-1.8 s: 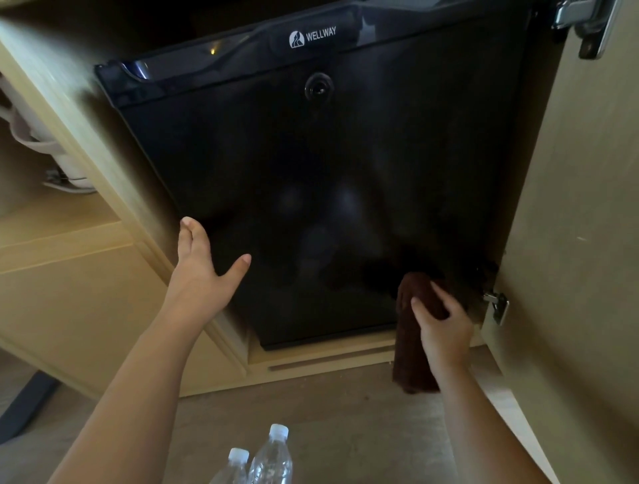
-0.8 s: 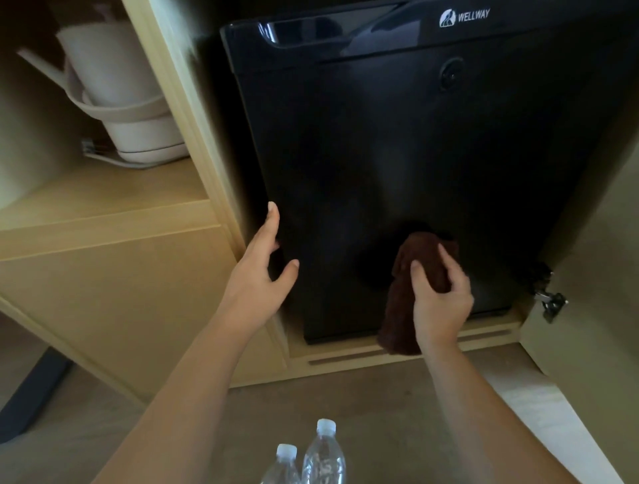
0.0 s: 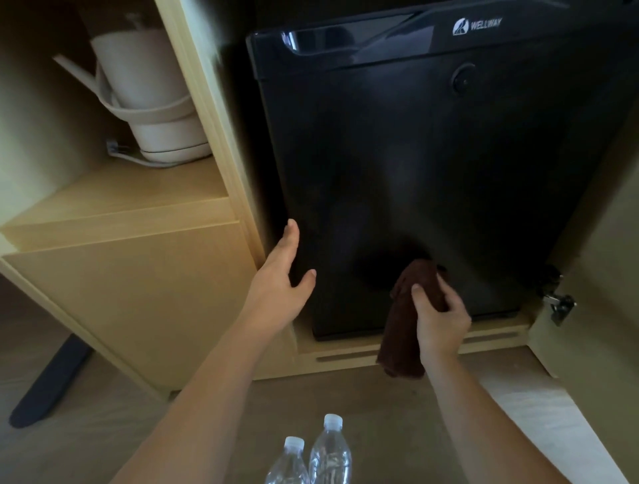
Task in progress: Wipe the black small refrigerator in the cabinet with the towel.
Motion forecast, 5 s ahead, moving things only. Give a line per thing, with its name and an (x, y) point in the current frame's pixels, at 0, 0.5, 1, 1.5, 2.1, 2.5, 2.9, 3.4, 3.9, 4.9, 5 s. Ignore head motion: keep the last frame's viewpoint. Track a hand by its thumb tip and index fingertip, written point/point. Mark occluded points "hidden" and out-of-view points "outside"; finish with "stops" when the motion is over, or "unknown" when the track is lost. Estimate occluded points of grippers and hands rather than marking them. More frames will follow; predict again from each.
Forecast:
dark brown towel: (407, 318) (421, 296) (375, 264) (320, 252) (301, 273) (325, 343) (339, 313) (360, 327) (380, 348) (437, 316) (431, 330)
left hand: (316, 267)/(291, 211) (320, 268)/(291, 214) (285, 272)/(271, 223) (269, 280)/(252, 226) (273, 276)/(252, 224) (276, 279)/(255, 227) (284, 286)/(267, 237) (292, 288)/(279, 242) (320, 290)/(296, 239) (345, 286)/(295, 234) (344, 286)/(296, 234)
right hand: (418, 282)/(435, 270) (432, 265)/(453, 250) (379, 234)/(401, 211) (307, 231)/(326, 198) (286, 248)/(305, 225) (311, 315)/(323, 300) (327, 290)/(338, 270) (350, 300)/(360, 281) (369, 317)/(377, 300) (439, 282)/(452, 267) (431, 294)/(440, 281)

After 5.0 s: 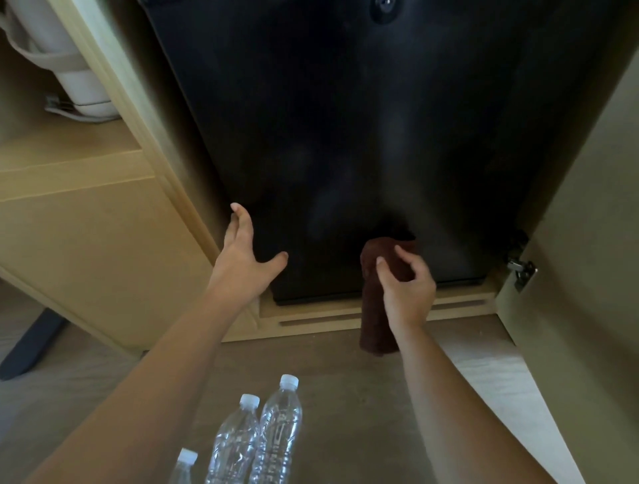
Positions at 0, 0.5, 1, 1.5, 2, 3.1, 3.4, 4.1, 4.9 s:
dark brown towel: (379, 294) (444, 277) (442, 315) (443, 286) (343, 303) (394, 308) (452, 311) (321, 321) (287, 329)
left hand: (285, 248)/(233, 193) (282, 254)/(231, 195) (273, 259)/(229, 195) (275, 258)/(232, 196) (277, 259)/(230, 196) (277, 261)/(229, 195) (280, 261)/(230, 196) (271, 260)/(226, 199) (249, 260)/(230, 201)
right hand: (382, 258)/(393, 245) (460, 240)/(477, 228) (456, 278)/(467, 268) (469, 257)/(486, 247) (351, 274)/(367, 259) (397, 279)/(410, 266) (460, 279)/(474, 268) (326, 291)/(337, 283) (287, 299)/(299, 284)

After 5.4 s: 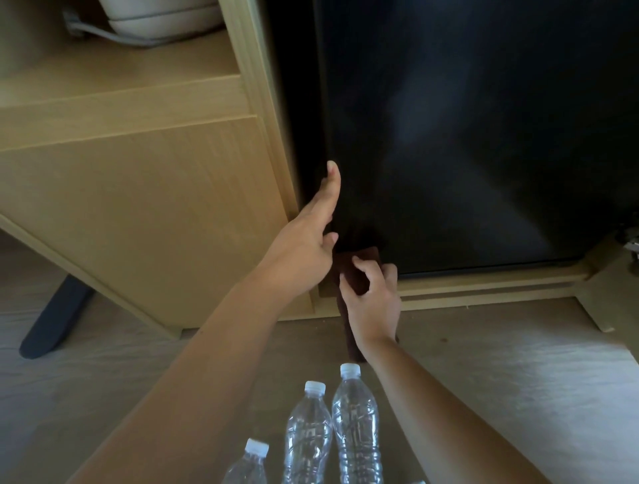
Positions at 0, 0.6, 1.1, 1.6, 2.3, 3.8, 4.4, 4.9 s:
dark brown towel: (348, 301) (418, 317) (358, 323) (380, 322) (456, 316) (544, 307) (523, 299) (518, 261)
left hand: (338, 231)/(333, 152) (337, 235)/(332, 155) (333, 233)/(329, 153) (340, 236)/(333, 154) (353, 240)/(327, 156) (384, 229)/(336, 156) stops
right hand: (340, 276)/(351, 262) (418, 283)/(426, 270) (357, 287)/(363, 277) (379, 284)/(386, 274) (457, 276)/(462, 264) (563, 267)/(569, 258) (546, 259)/(553, 249) (531, 217)/(541, 198)

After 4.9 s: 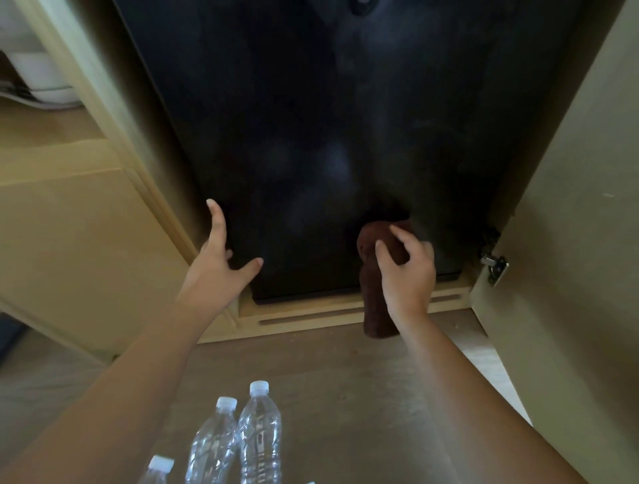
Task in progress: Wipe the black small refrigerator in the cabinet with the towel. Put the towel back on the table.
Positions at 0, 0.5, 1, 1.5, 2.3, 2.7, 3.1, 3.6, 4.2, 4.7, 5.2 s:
dark brown towel: (378, 276) (360, 280) (274, 231) hidden hidden hidden hidden hidden outside outside outside
left hand: (262, 253)/(204, 191) (239, 250)/(225, 223) (111, 178)/(129, 168) unknown
right hand: (382, 239)/(394, 224) (354, 234)/(367, 211) (264, 145)/(278, 103) unknown

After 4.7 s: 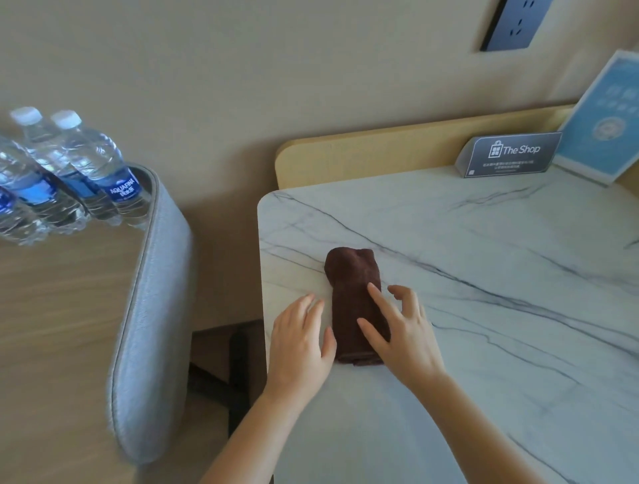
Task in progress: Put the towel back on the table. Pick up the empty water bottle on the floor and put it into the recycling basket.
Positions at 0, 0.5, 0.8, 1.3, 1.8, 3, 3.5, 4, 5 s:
left hand: (328, 326)/(322, 305) (337, 384)/(330, 353) outside/(332, 443) outside outside outside outside outside outside
right hand: (361, 317)/(370, 286) (391, 374)/(395, 346) outside/(414, 449) outside outside outside outside outside outside

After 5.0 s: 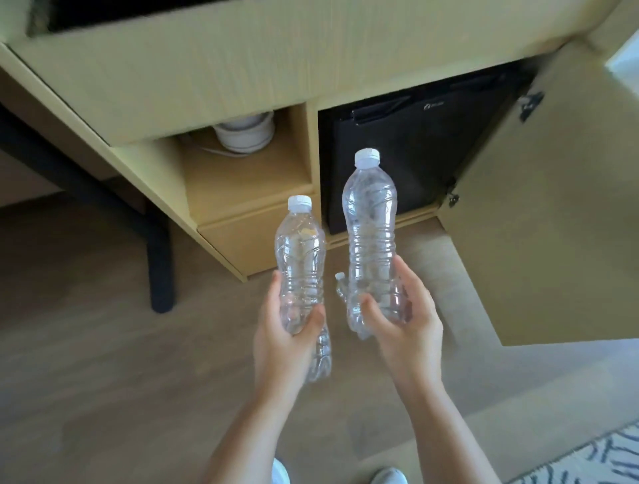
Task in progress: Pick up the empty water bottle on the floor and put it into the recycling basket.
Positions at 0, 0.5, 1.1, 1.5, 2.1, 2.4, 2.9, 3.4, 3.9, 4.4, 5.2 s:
empty clear plastic bottle: (303, 284) (351, 181) hidden hidden hidden hidden hidden hidden hidden hidden outside
empty clear plastic bottle: (372, 242) (588, 96) hidden hidden hidden hidden hidden hidden hidden hidden outside
left hand: (324, 306)/(280, 268) (419, 227)/(288, 121) unknown
right hand: (361, 299)/(389, 255) (562, 287)/outside unknown

